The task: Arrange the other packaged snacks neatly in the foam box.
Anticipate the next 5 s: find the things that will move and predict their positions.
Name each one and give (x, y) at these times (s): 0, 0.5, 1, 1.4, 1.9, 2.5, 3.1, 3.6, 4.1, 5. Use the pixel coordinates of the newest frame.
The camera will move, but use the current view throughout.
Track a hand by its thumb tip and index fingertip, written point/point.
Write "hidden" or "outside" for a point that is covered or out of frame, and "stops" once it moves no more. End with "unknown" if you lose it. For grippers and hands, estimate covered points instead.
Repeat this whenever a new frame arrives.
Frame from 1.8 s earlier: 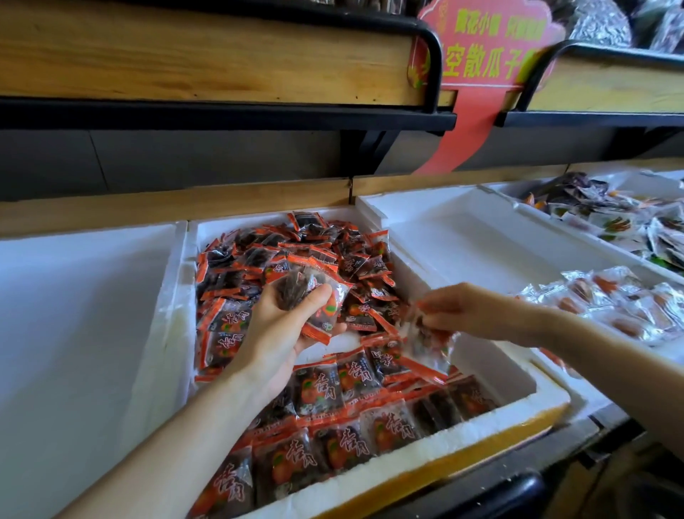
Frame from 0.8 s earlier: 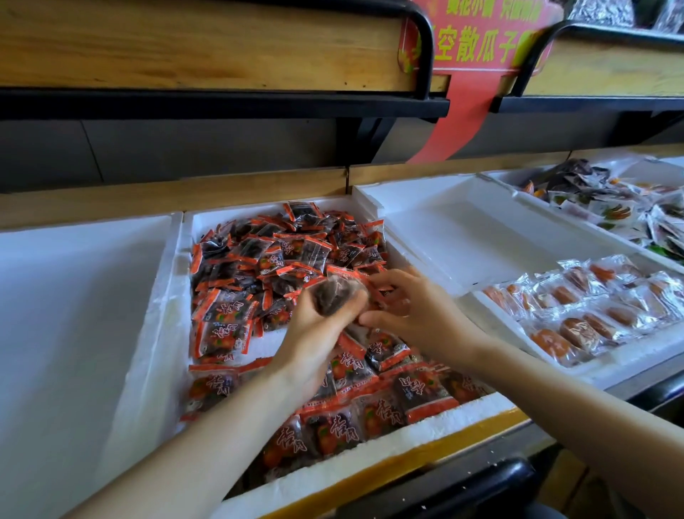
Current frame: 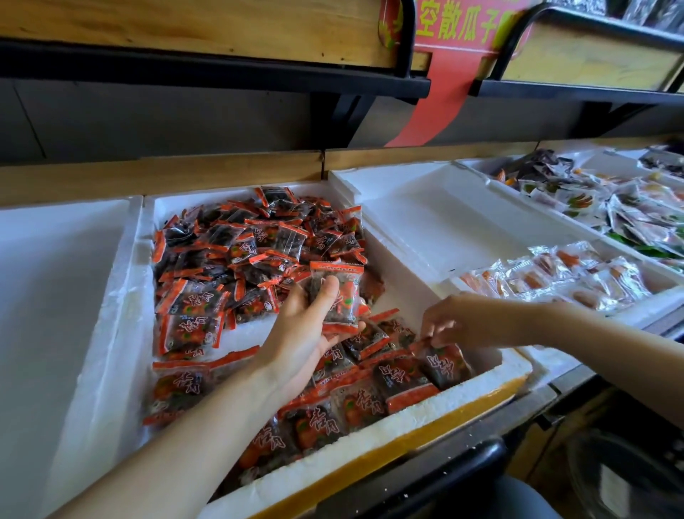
red-edged snack packet: hidden hidden (401, 309) (399, 328) (399, 328) (399, 328) (399, 328) (399, 328) hidden hidden
handful of red-edged snack packets: (336, 295) (330, 293) (329, 301) (334, 307) (336, 348) (351, 387) (352, 398) stops
handful of red-edged snack packets: hidden hidden hidden hidden hidden hidden hidden hidden (264, 239) (198, 255)
left hand: (337, 278)/(344, 275) (352, 291)/(345, 282) (325, 286)/(332, 284) (337, 299)/(339, 292) (333, 365)/(318, 325) (311, 419)/(307, 349) (293, 285)/(289, 249) (282, 261)/(284, 246) (263, 216)/(280, 223) (209, 241)/(205, 240)
right hand: (429, 336)/(418, 338) (346, 303)/(348, 276) (402, 281)/(398, 288) (382, 292)/(372, 292) (334, 334)/(329, 338) (340, 408)/(311, 385) (336, 263)/(338, 229) (335, 242)/(334, 241) (282, 248)/(268, 221) (290, 244)/(287, 239)

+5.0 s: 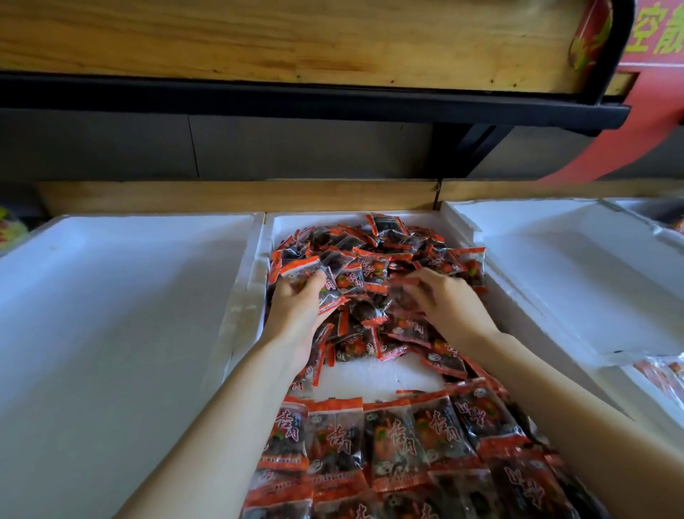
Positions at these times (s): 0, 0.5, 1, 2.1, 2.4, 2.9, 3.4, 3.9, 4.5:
handful of red-edged snack packets: (312, 284) (371, 308) (339, 291) (335, 286) (310, 271) (298, 268) (298, 266) (287, 264) (219, 302)
red-edged snack packet: hidden hidden hidden hidden hidden hidden (380, 303) (333, 391) outside
left hand: (324, 270)/(321, 269) (394, 293)/(397, 291) (357, 275)/(347, 273) (377, 282)/(376, 272) (350, 268)/(339, 253) (329, 265)/(317, 248) (336, 260)/(318, 248) (334, 255)/(308, 241) (261, 298)/(251, 283)
right hand: (404, 284)/(399, 277) (380, 276)/(383, 286) (393, 354)/(392, 306) (363, 293)/(367, 236) (385, 287)/(375, 264) (359, 319)/(358, 295) (373, 308)/(385, 298) (336, 371)/(331, 385) (265, 506)/(273, 496)

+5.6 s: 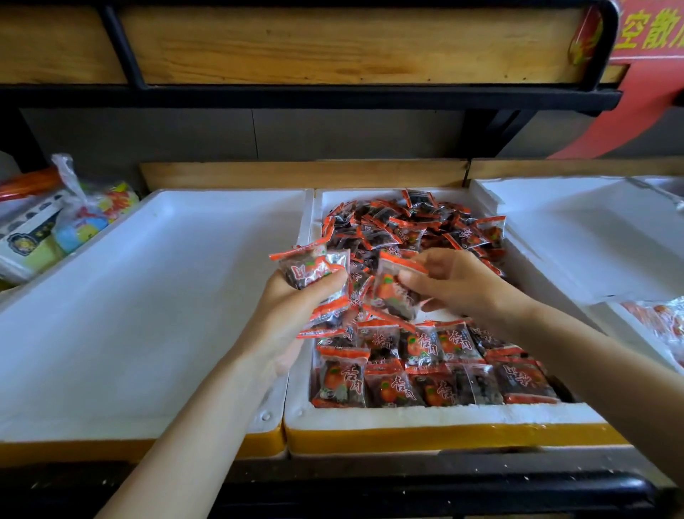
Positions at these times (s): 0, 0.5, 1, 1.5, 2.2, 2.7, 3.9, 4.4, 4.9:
handful of red-edged snack packets: (317, 280) (333, 287) (353, 306) (369, 299) (360, 296) (356, 297) (310, 284) (401, 282) (429, 337)
red-edged snack packet: (398, 285) (390, 382) stops
red-edged snack packet: hidden hidden hidden hidden (458, 300) (440, 383) stops
left hand: (349, 277)/(347, 264) (363, 282)/(361, 272) (377, 299)/(383, 295) (394, 282)/(393, 279) (385, 287)/(382, 274) (388, 288)/(369, 275) (335, 270)/(332, 283) (401, 300)/(397, 273) (392, 330)/(388, 313)
right hand: (395, 276)/(396, 278) (382, 370)/(381, 351) (403, 293)/(399, 291) (409, 345)/(397, 320) (455, 302)/(446, 289) (417, 370)/(416, 372) (372, 329)/(389, 310) (398, 269)/(396, 270) (413, 317)/(400, 308)

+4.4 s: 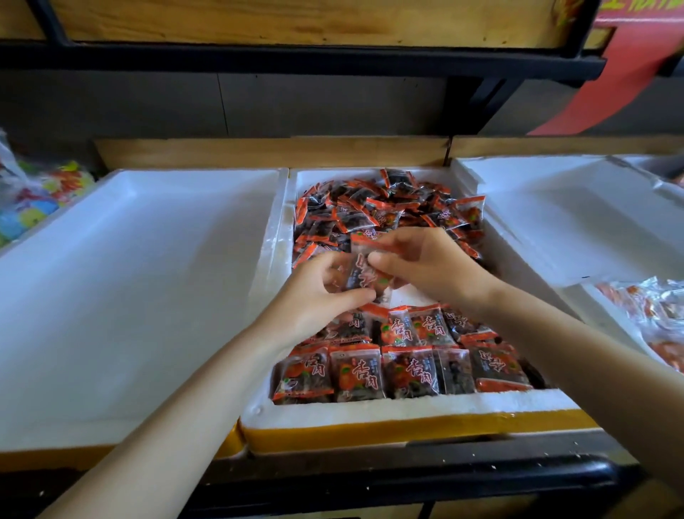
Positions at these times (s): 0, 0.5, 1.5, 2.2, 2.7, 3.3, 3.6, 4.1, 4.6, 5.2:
handful of red-edged snack packets: (369, 268) (402, 323) stops
handful of red-edged snack packets: hidden hidden hidden (356, 208) (362, 220) (356, 234) (375, 227) (371, 233) (368, 239) (382, 242)
left hand: (370, 287)/(367, 257) (364, 317)/(362, 299) (366, 257)/(367, 243) (350, 204)/(363, 209) (386, 221)/(374, 212) (371, 211)/(355, 211) (362, 208)/(372, 217) (389, 230)/(377, 216) (383, 232)/(373, 222) (400, 219)/(393, 225)
right hand: (367, 253)/(364, 255) (387, 303)/(374, 294) (454, 254)/(459, 243) (366, 210)/(361, 200) (389, 232)/(388, 206) (451, 243)/(452, 241) (383, 227)/(393, 228) (451, 253)/(455, 247) (450, 243)/(455, 234) (388, 223)/(384, 221)

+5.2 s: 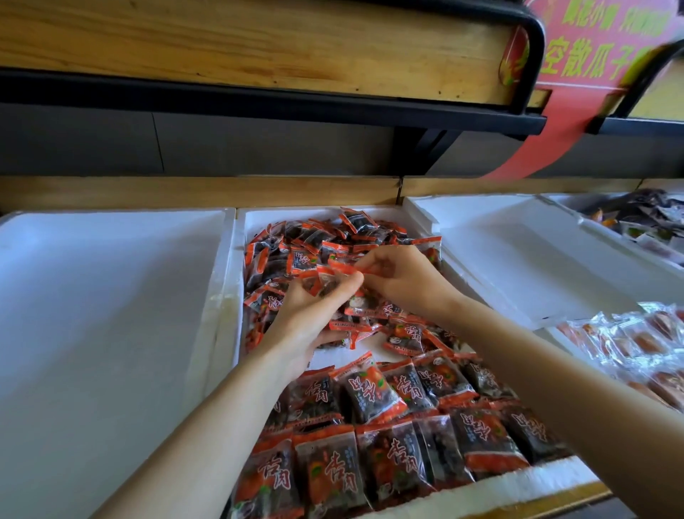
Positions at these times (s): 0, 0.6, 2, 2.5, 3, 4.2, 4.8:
handful of red-edged snack packets: (347, 297) (341, 290) (338, 289) (360, 300) (352, 302) (382, 315) (391, 312)
red-edged snack packet: hidden hidden hidden hidden (442, 409) (440, 436) (440, 436)
red-edged snack packet: hidden hidden hidden hidden hidden (493, 403) (493, 433)
left hand: (367, 274)/(358, 277) (360, 285)/(337, 267) (353, 281)/(335, 264) (390, 296)/(349, 271) (370, 294)/(354, 274) (402, 316)/(392, 300) (404, 304)/(406, 297)
right hand: (353, 275)/(348, 273) (391, 346)/(408, 335) (372, 383)/(351, 352) (385, 297)/(376, 299) (443, 390)/(449, 395) (502, 395)/(496, 393) (407, 336)/(414, 313)

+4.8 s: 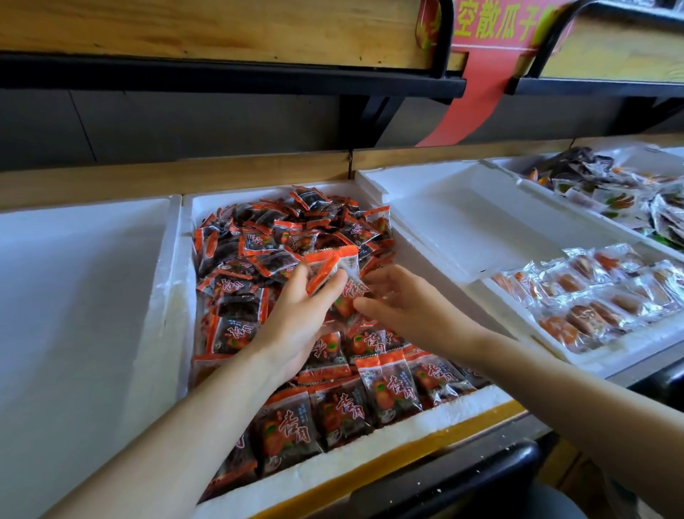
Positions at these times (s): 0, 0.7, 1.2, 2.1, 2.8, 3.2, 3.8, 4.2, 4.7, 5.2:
handful of red-edged snack packets: (335, 278) (334, 281) (348, 286) (412, 270) (435, 325) (435, 325) (435, 325) (435, 325) (435, 325) hidden
red-edged snack packet: hidden (453, 318) (473, 361) (473, 361) (473, 361) (473, 361) (473, 361) (473, 361) (473, 361) hidden
red-edged snack packet: hidden hidden hidden hidden hidden (391, 292) (389, 260) (405, 246) (330, 224) (228, 251)
red-edged snack packet: hidden hidden hidden hidden hidden hidden (375, 310) (381, 309) (293, 236) (208, 243)
left hand: (345, 269)/(348, 263) (350, 256)/(338, 249) (341, 281)/(357, 268) (382, 303)/(383, 285) (378, 298)/(374, 286) (380, 313)/(365, 296) (379, 309)/(377, 296) (380, 307)/(370, 295) (304, 223)/(310, 225) (243, 239)/(235, 236)
right hand: (348, 298)/(357, 277) (456, 302)/(462, 317) (461, 329)/(469, 326) (412, 239)/(407, 246) (403, 286)/(381, 280) (396, 294)/(379, 278) (397, 259)/(394, 237) (410, 247)/(409, 232) (339, 224)/(339, 239) (284, 294)/(280, 263)

